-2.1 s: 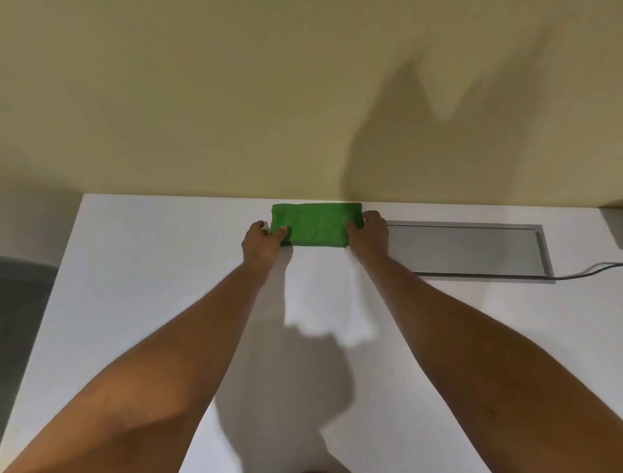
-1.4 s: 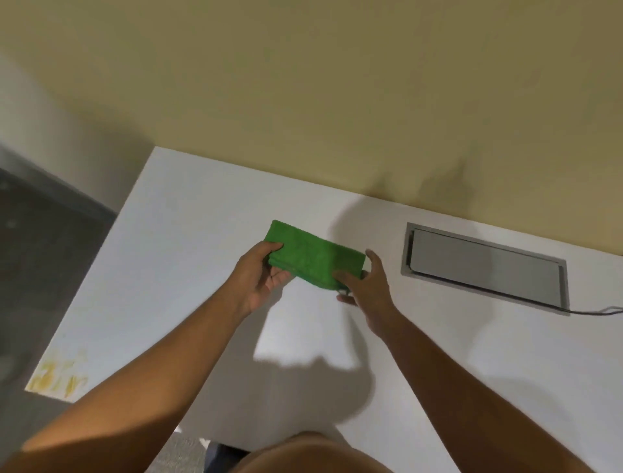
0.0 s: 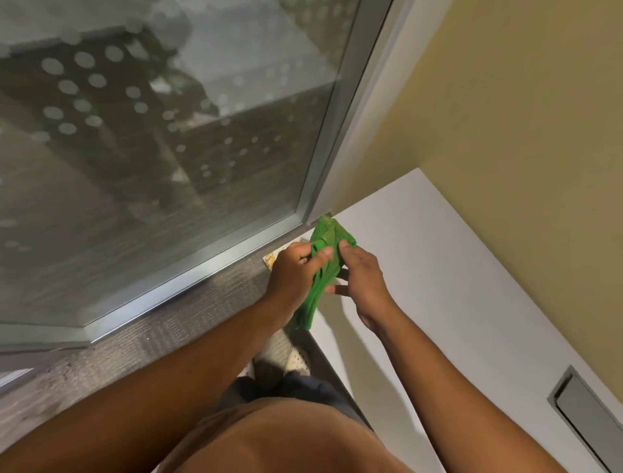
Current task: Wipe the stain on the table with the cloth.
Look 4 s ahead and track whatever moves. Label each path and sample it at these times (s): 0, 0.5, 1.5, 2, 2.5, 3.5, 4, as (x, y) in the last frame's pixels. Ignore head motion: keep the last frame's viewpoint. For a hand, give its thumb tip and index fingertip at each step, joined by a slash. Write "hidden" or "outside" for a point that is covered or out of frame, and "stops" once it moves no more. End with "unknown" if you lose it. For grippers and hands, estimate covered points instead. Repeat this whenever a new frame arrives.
green cloth: (324, 258) (360, 222) (334, 266) (326, 265) (318, 270) (297, 265) (290, 266)
left hand: (326, 248)/(334, 255) (322, 211)/(333, 206) (304, 320)/(283, 316) (304, 305)/(276, 305) (317, 312)/(284, 307) (356, 332)/(318, 316) (355, 332)/(318, 316)
right hand: (344, 243)/(322, 249) (404, 215)/(394, 209) (293, 270)/(312, 232) (301, 280)/(293, 251) (292, 281)/(286, 254) (267, 270)/(263, 242) (263, 279)/(251, 257)

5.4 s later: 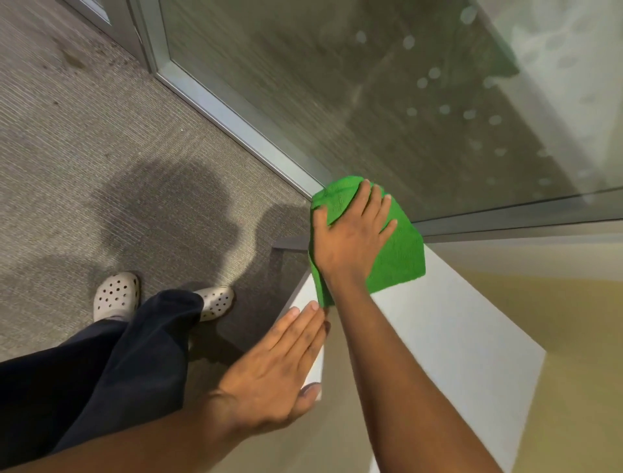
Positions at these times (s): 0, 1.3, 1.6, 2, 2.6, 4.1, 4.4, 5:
green cloth: (367, 239) (359, 222) (352, 232) (374, 218) (366, 247) (337, 253) (360, 207) (396, 229)
right hand: (324, 208)/(367, 186) (320, 228)/(335, 232) (307, 254)/(324, 249) (369, 178)/(366, 195) (322, 240)/(364, 205) (301, 283)/(300, 278) (326, 218)/(342, 217) (397, 203)/(396, 235)

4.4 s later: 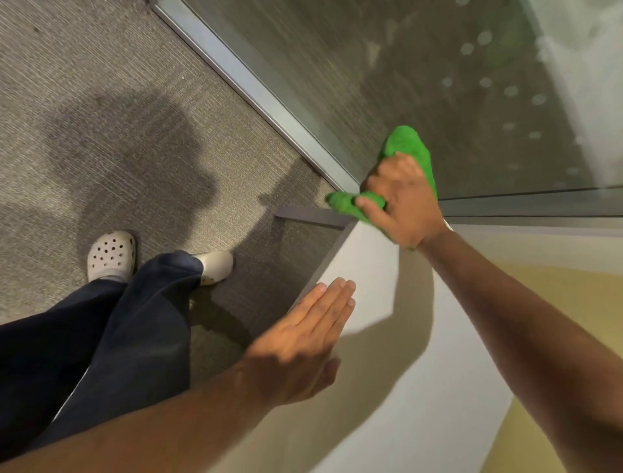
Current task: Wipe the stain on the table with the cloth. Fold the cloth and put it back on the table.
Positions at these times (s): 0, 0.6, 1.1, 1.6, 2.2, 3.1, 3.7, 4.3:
green cloth: (394, 183) (424, 209) (397, 215) (391, 209) (410, 218) (404, 191) (366, 268) (377, 292)
left hand: (336, 343)/(345, 287) (334, 346)/(341, 287) (334, 344)/(343, 285) (335, 345)/(345, 288) (337, 341)/(346, 286) (336, 339)/(340, 285) (260, 345)/(282, 335) (318, 276)/(331, 265)
right hand: (358, 193)/(371, 193) (430, 182)/(421, 215) (360, 231)/(372, 193) (338, 216)/(349, 220) (388, 202)/(407, 176) (406, 154)/(398, 167) (327, 259)/(352, 227) (352, 300)/(357, 265)

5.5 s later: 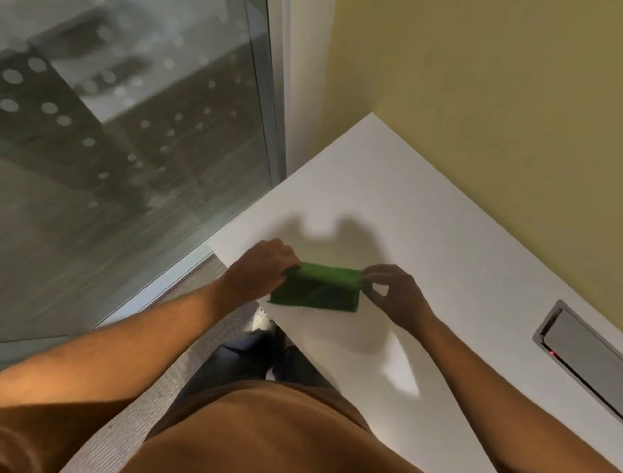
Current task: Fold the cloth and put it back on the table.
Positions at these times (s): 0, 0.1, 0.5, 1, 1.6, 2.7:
green cloth: (317, 287) (320, 287) (316, 285) (312, 292) (392, 291) (531, 269)
left hand: (282, 271)/(292, 268) (279, 292)/(288, 289) (266, 297)/(280, 287) (292, 281)/(296, 266) (374, 272)/(376, 260) (497, 273)/(505, 260)
right hand: (366, 290)/(360, 283) (362, 309)/(356, 300) (363, 309)/(351, 302) (339, 289)/(345, 277) (431, 313)/(431, 303) (541, 302)/(542, 290)

